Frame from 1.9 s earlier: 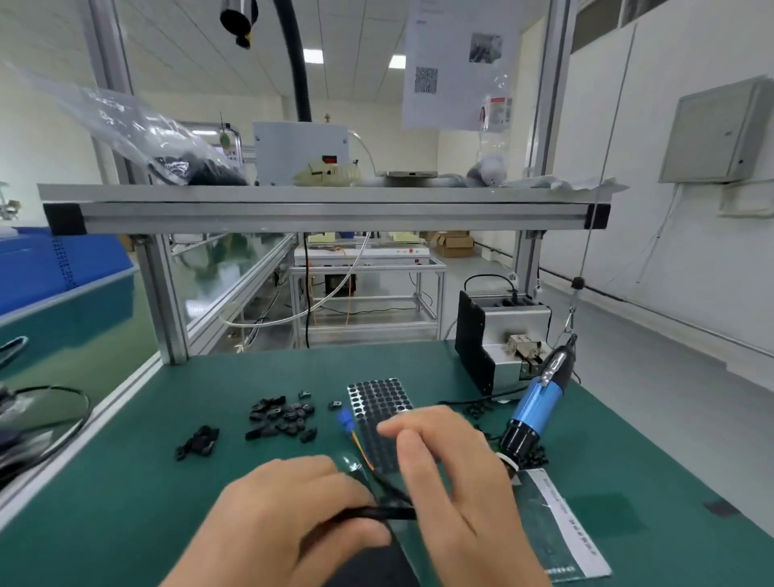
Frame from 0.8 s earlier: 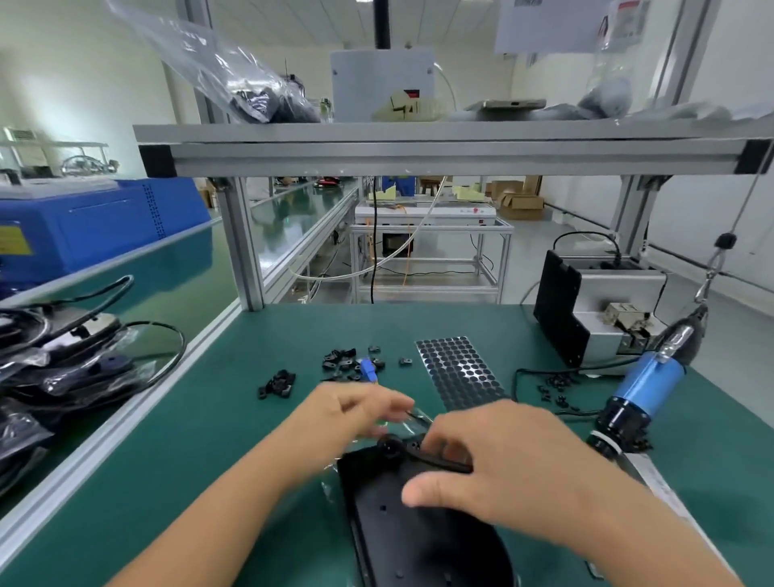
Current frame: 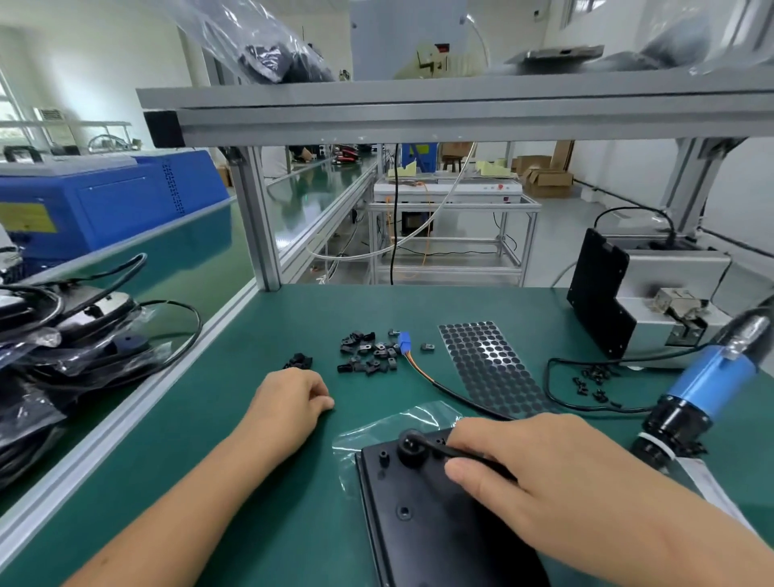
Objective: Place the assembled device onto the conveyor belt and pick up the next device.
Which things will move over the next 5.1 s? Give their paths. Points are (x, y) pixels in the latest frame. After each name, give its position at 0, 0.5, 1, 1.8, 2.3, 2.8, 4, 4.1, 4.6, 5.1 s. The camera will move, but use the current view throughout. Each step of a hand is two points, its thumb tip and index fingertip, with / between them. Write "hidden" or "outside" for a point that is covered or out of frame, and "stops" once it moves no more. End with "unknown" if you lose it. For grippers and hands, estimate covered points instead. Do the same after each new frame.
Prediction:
black oval device with cable: (441, 520) (450, 534) (447, 536) (444, 544) (433, 574) (429, 585) (419, 582) (412, 577) (421, 564) (421, 564)
blue electric screwdriver: (708, 385) (708, 385) (708, 385) (708, 385) (708, 385) (708, 385) (708, 385) (708, 385) (690, 380) (695, 379)
small black cable clamp: (317, 397) (432, 419) (440, 434) (452, 438) (430, 460) (430, 468) (436, 484) (435, 487) hidden hidden
left hand: (330, 390)/(330, 393) (455, 391)/(421, 423) (461, 406)/(422, 433) (455, 433)/(451, 442) (434, 449)/(429, 466) (436, 472)/(434, 481) (439, 464)/(437, 475) (452, 450)/(453, 454) (572, 359)/(591, 363) (559, 366)/(573, 377)
right hand: (442, 455)/(460, 444) (464, 441)/(468, 447) (465, 436)/(468, 439) (474, 436)/(474, 463) (463, 450)/(463, 474) (461, 461)/(464, 481) (628, 365)/(617, 378) (756, 356)/(739, 368) (715, 374)/(682, 397) (694, 371)/(662, 386)

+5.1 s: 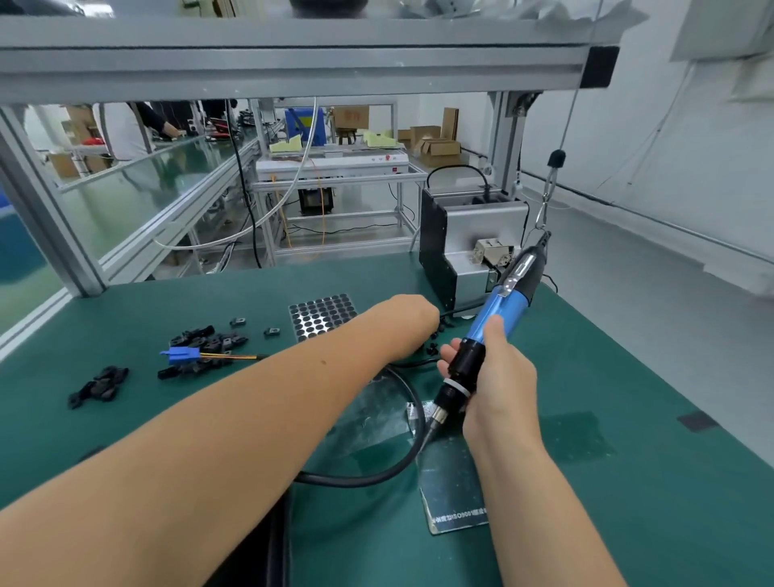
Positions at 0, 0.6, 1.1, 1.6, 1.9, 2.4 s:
blue electric screwdriver: (496, 321) (512, 282) (309, 270) (264, 270) (276, 270) (230, 271)
small black screw: hidden (312, 322) (223, 404) (133, 422) (159, 425) (177, 437)
left hand: (400, 328)/(407, 337) (313, 321)/(320, 341) (186, 410)/(195, 391) (157, 436)/(126, 423) (168, 446)/(170, 417) (181, 454)/(177, 421)
right hand: (489, 314)/(467, 332) (528, 270)/(495, 266) (394, 248)/(359, 242) (378, 244)/(340, 243) (384, 245)/(348, 244) (385, 242)/(341, 241)

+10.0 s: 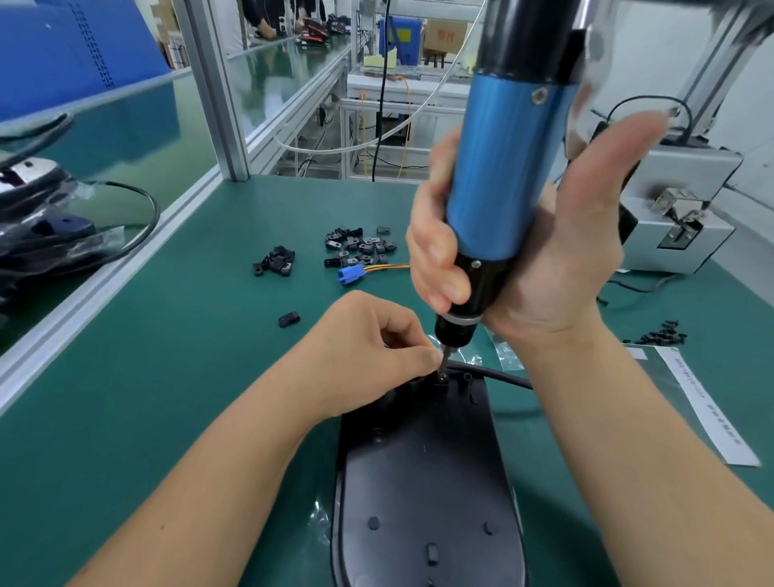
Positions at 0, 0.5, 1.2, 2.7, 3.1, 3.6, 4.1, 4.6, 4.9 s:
black oval device with cable: (427, 484) (407, 487) (397, 459) stops
blue electric screwdriver: (508, 169) (552, 142) (703, 277) (711, 287) stops
sheet of black dot stickers: (479, 259) (479, 259) (479, 259) (514, 254) (489, 254) (527, 309) (493, 286) (492, 294) (482, 288)
small black cable clamp: (440, 378) (439, 389) hidden hidden hidden (405, 360) stops
small black screw: (441, 375) (405, 363) stops
round black sticker: hidden hidden hidden hidden hidden hidden (534, 295) (534, 303) (443, 366)
left hand: (435, 356)/(428, 371) (442, 363)/(432, 375) (504, 319)/(480, 317) (528, 303)/(526, 286) (529, 297)/(538, 301) (532, 287)/(535, 296) (519, 283)/(526, 296) (478, 289)/(491, 278) (355, 308)/(371, 309)
right hand: (588, 122)/(415, 190) (625, 115)/(475, 145) (737, 234)/(692, 271) (526, 307)/(525, 301) (539, 301)/(536, 295) (538, 296)/(542, 296) (531, 301)/(545, 302) (534, 300)/(538, 319) (445, 358)/(443, 374)

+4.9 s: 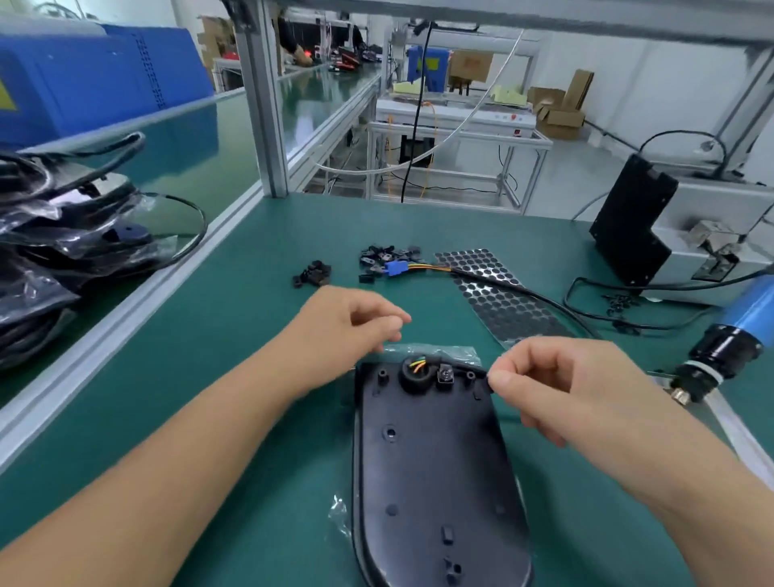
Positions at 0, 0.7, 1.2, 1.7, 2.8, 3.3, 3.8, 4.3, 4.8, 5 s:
black oval device with cable: (438, 472) (432, 502) (431, 500) (434, 489) (440, 487) (440, 473) (238, 351) (71, 87) (82, 144) (90, 141)
small black cable clamp: (445, 376) hidden hidden hidden hidden (451, 380) (219, 243) hidden hidden hidden
round black sticker: (489, 382) (387, 428) (386, 431) (388, 424) hidden hidden hidden hidden hidden hidden
left hand: (396, 322)/(411, 324) (396, 336)/(410, 347) (396, 335)/(411, 351) (396, 334)/(409, 352) (426, 316)/(418, 284) (411, 426)/(412, 393) (171, 322)/(85, 250) (12, 74)/outside (26, 124)/(16, 125) (26, 115)/(9, 118)
right hand: (490, 375)/(489, 389) (386, 417)/(397, 433) (382, 425)/(396, 434) (379, 406)/(424, 407) (451, 462)/(447, 430) (509, 401)/(499, 387) (288, 301)/(311, 248) (243, 245)/(219, 238) (267, 277)/(245, 280) (267, 276)/(245, 280)

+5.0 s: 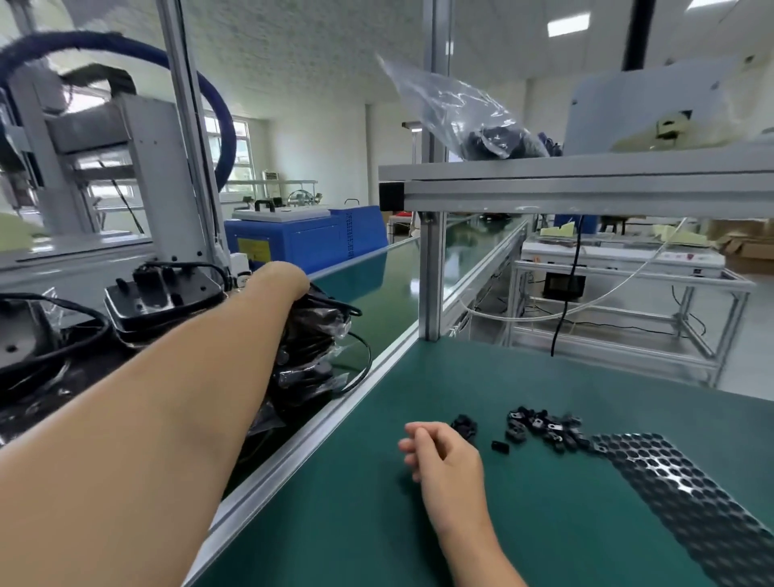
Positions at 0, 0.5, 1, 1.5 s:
black oval device with cable: (317, 309) (319, 319) (314, 288) (344, 319)
left hand: (288, 292)/(278, 293) (373, 327)/(310, 316) (345, 304)/(332, 294) (347, 340)/(350, 320)

